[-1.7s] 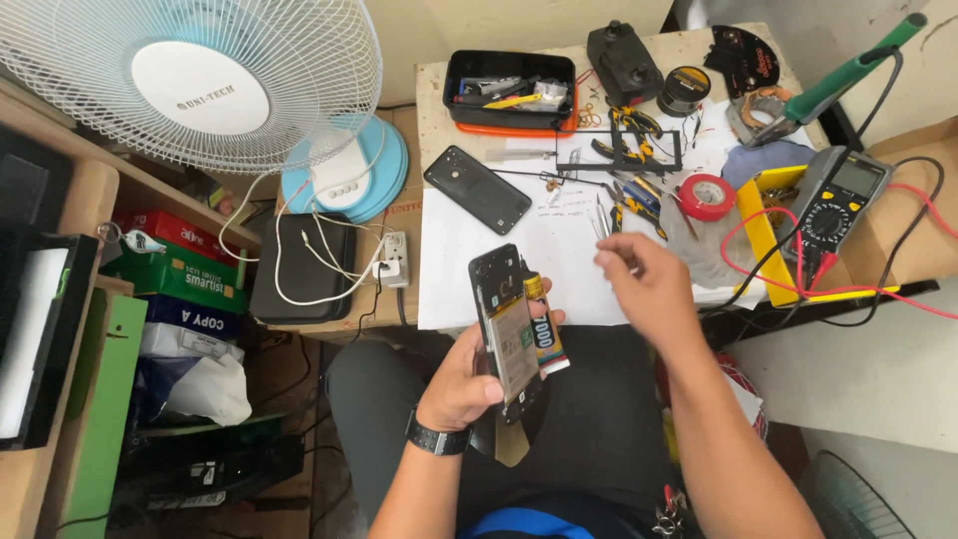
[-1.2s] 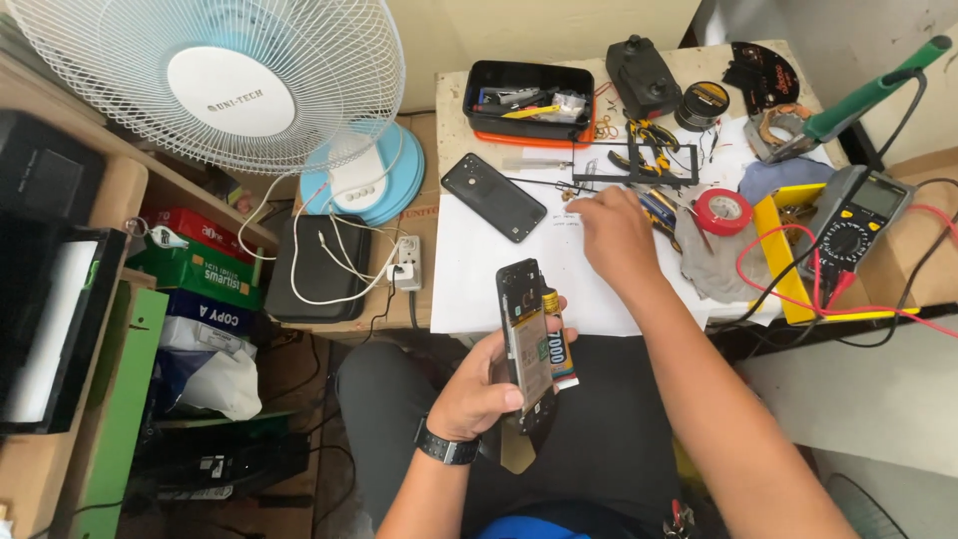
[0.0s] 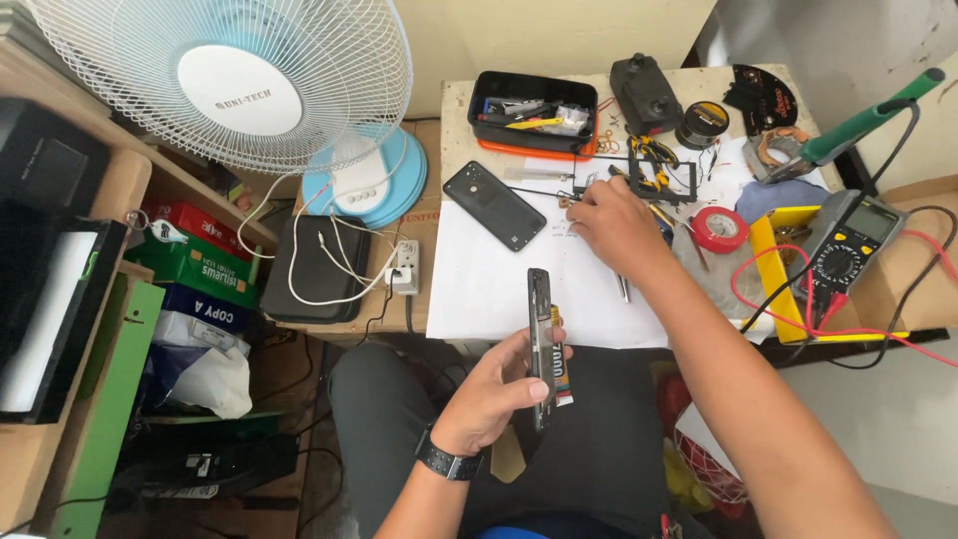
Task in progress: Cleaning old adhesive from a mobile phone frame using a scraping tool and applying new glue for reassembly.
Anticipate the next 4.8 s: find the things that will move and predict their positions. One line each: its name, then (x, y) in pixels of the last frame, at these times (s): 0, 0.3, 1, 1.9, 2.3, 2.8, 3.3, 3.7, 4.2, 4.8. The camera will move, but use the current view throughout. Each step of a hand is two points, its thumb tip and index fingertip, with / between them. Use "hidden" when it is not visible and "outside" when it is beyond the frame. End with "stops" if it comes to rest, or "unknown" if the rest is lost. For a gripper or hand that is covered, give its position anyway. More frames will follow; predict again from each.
black phone with its back cover removed: (540, 347) (542, 347) (535, 382) (539, 383) (538, 381) (524, 370) (513, 361) (511, 359) (520, 365) (509, 363)
yellow 7000 glue tube: (560, 361) (564, 360) (578, 385) (580, 386) (582, 388) (574, 385) (570, 379) (568, 377) (571, 386) (559, 384)
small white glue cap: hidden hidden (578, 274) (577, 285) (575, 289) (567, 302) (565, 301) (563, 301) (567, 310) (559, 309)
left hand: (547, 382)/(565, 330) (550, 381)/(567, 330) (508, 433)/(575, 368) (515, 435)/(577, 367) (513, 427)/(576, 365) (493, 407)/(565, 359) (481, 396)/(558, 353) stops
right hand: (575, 226)/(572, 216) (570, 235)/(575, 234) (580, 273)/(566, 266) (580, 281)/(565, 274) (577, 287)/(565, 279) (560, 300)/(552, 296) (567, 289)/(550, 277) (562, 297)/(546, 277) (557, 304)/(549, 286) (556, 309)/(549, 304)

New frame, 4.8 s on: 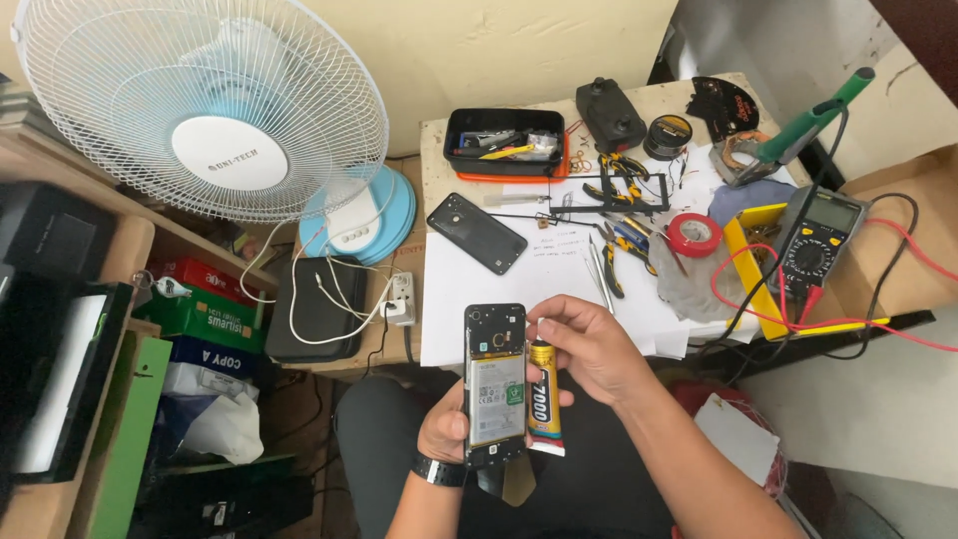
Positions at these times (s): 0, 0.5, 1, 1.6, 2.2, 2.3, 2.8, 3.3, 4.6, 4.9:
yellow 7000 glue tube: (543, 400) (562, 354) (582, 205) (575, 210) stops
small white glue cap: (539, 326) (563, 227) (581, 155) (569, 164) stops
silver metal tweezers: (594, 262) (594, 262) (594, 262) (569, 292) (540, 328) (530, 347) (546, 356) (540, 368) stops
left hand: (466, 422)/(539, 373) (470, 412)/(520, 352) (523, 391)/(517, 358) (521, 406)/(523, 364) (505, 414)/(523, 380) (506, 416)/(523, 380) (510, 420)/(532, 385) (517, 419)/(538, 386) stops
right hand: (539, 326)/(532, 322) (564, 282)/(558, 297) (558, 160)/(589, 160) (594, 282)/(601, 277) (575, 338)/(557, 327) (595, 374)/(545, 327) (554, 366)/(550, 341) (533, 371)/(543, 361) stops

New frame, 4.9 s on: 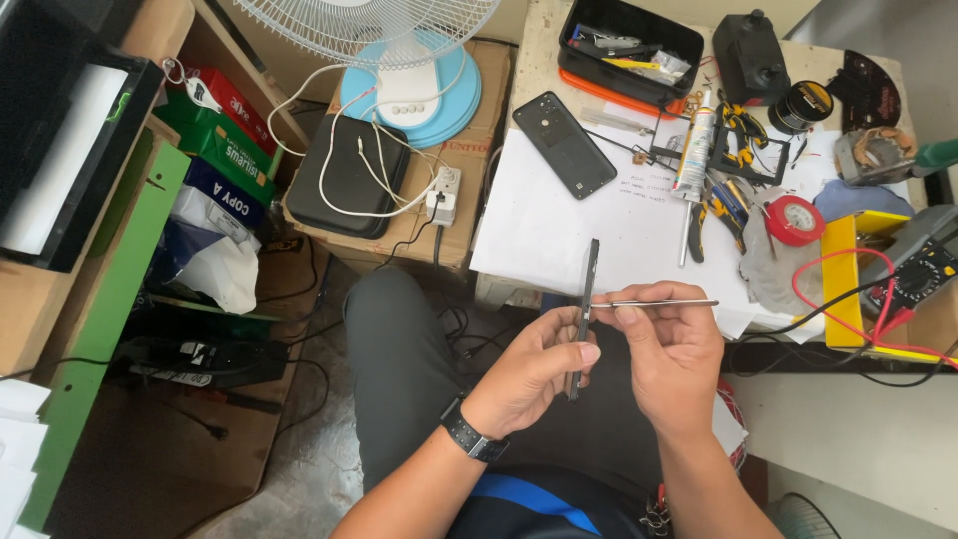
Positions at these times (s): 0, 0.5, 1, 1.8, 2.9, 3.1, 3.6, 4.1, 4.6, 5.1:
black phone with its back cover removed: (584, 317) (584, 317) (582, 317) (579, 316) (581, 319) (584, 321) (583, 338) stops
left hand: (600, 353)/(597, 319) (601, 355)/(594, 318) (601, 354)/(593, 318) (600, 353)/(591, 317) (592, 353)/(602, 321) (592, 355)/(605, 326) (589, 364)/(597, 330) (595, 369)/(589, 330) stops
right hand: (627, 305)/(641, 298) (630, 306)/(645, 298) (628, 306)/(641, 298) (624, 306)/(637, 300) (624, 308)/(637, 300) (628, 307)/(639, 301) (629, 316)/(633, 305) stops

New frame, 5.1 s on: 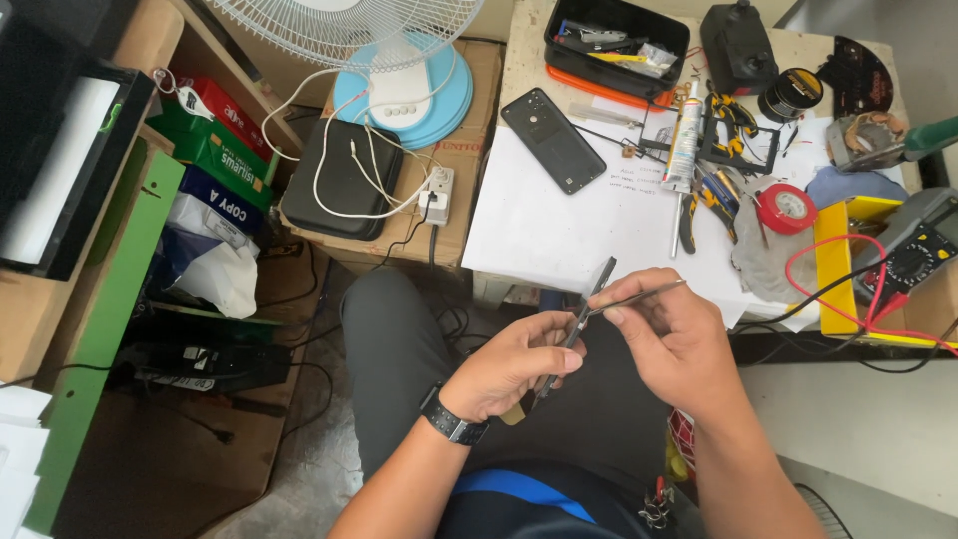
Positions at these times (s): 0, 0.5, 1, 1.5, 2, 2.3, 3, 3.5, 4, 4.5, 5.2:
silver metal tweezers: (638, 296) (637, 296) (630, 301) (627, 301) (714, 266) (690, 286) (638, 293) stops
left hand: (582, 364)/(579, 323) (581, 366)/(575, 322) (580, 365)/(575, 324) (580, 364)/(576, 324) (573, 362)/(586, 327) (565, 355)/(590, 337) (567, 354)/(592, 350) (571, 357)/(593, 350) (570, 358)/(592, 348) stops
right hand: (616, 308)/(617, 299) (614, 310)/(616, 300) (611, 313)/(611, 304) (608, 312)/(608, 304) (689, 269)/(700, 258) (655, 290)/(675, 278) (618, 308)/(619, 289) (615, 311)/(616, 297) stops

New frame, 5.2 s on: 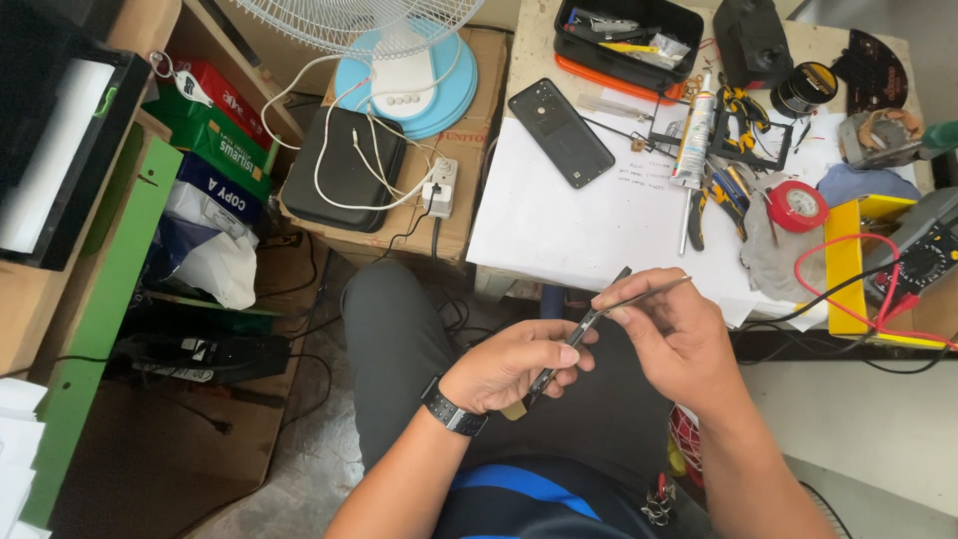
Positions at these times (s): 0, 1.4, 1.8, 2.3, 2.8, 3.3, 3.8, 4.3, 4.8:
black phone with its back cover removed: (576, 335) (570, 314) (569, 315) (568, 315) (556, 314) (553, 288) (655, 237) stops
silver metal tweezers: (647, 293) (654, 303) (654, 302) (652, 300) (678, 301) (732, 284) (779, 277) (773, 272) (768, 295)
left hand: (578, 356)/(595, 340) (584, 356)/(573, 301) (584, 356)/(573, 300) (583, 355)/(573, 299) (577, 339)/(554, 294) (568, 325)/(560, 278) (676, 268)/(657, 235) (686, 257)/(659, 233) (684, 256)/(663, 232)
right hand: (620, 308)/(622, 297) (623, 303)/(643, 297) (619, 302)/(640, 297) (620, 301)/(638, 295) (645, 301)/(667, 293) (708, 276)/(731, 287) (763, 270)/(778, 272) (770, 266)/(769, 260) (762, 292)/(760, 287)

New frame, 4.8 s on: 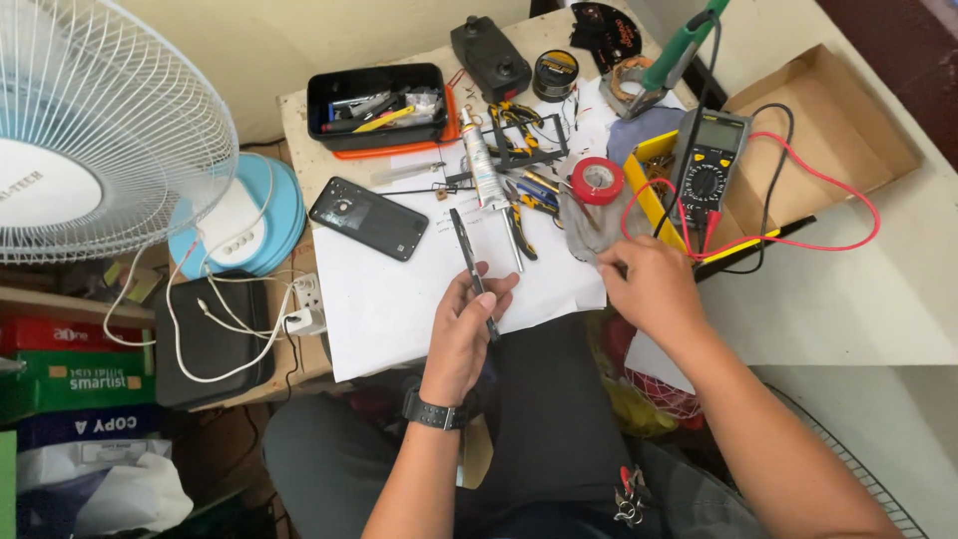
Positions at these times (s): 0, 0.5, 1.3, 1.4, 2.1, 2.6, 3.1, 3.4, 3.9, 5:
black phone with its back cover removed: (473, 274) (474, 274) (474, 275) (474, 274) (477, 272) (409, 285) (408, 287) (428, 319) (438, 327) (441, 331)
silver metal tweezers: (612, 265) (613, 264) (601, 226) (604, 216) (584, 213) (559, 237) (530, 265) (510, 284) (523, 284) (486, 320)
thin flat metal scraper: hidden hidden hidden hidden hidden (446, 195) (431, 208) stops
left hand: (495, 292)/(489, 263) (494, 293)/(490, 265) (494, 293)/(490, 264) (495, 295)/(490, 264) (501, 290)/(490, 264) (425, 293)/(420, 273) (423, 294)/(419, 277) (432, 325)/(445, 300) (453, 356)/(461, 312) (469, 358)/(453, 314)
right hand: (606, 265)/(602, 261) (606, 265)/(612, 274) (595, 231)/(604, 221) (597, 224)/(604, 221) (578, 226)/(581, 226) (459, 217)/(459, 210) (444, 227)/(450, 205) (503, 290)/(499, 268) (501, 303)/(486, 281) (456, 324)/(461, 314)

